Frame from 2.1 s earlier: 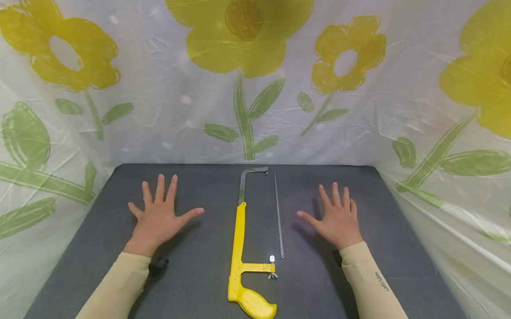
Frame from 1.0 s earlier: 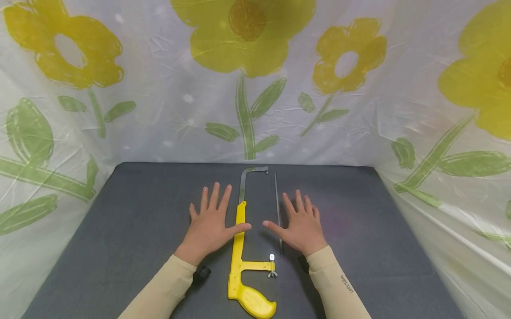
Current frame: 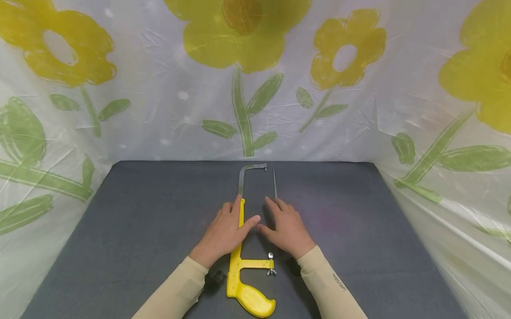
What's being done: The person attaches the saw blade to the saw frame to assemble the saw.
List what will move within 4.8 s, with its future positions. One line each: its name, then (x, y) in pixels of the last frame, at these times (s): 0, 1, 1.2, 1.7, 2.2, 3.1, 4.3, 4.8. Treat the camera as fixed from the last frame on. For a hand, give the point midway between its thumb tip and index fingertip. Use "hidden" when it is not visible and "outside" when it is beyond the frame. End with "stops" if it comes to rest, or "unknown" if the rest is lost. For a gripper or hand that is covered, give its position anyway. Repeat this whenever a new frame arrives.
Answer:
thin metal saw blade: (275, 193) (277, 209) (277, 209) (277, 210) (277, 210) (277, 209) (272, 208) (271, 207)
left hand: (244, 205) (244, 207) (244, 208) (245, 209) (245, 209) (244, 209) (239, 216) (239, 216)
right hand: (258, 211) (271, 222) (274, 225) (276, 225) (276, 225) (274, 222) (269, 219) (268, 219)

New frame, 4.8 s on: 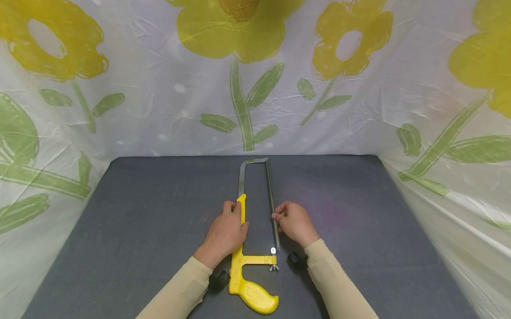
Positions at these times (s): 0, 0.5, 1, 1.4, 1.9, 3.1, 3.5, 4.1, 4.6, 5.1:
right hand: (270, 215) (270, 215) (268, 217) (267, 218) (267, 218) (266, 220) (272, 233) (272, 264) stops

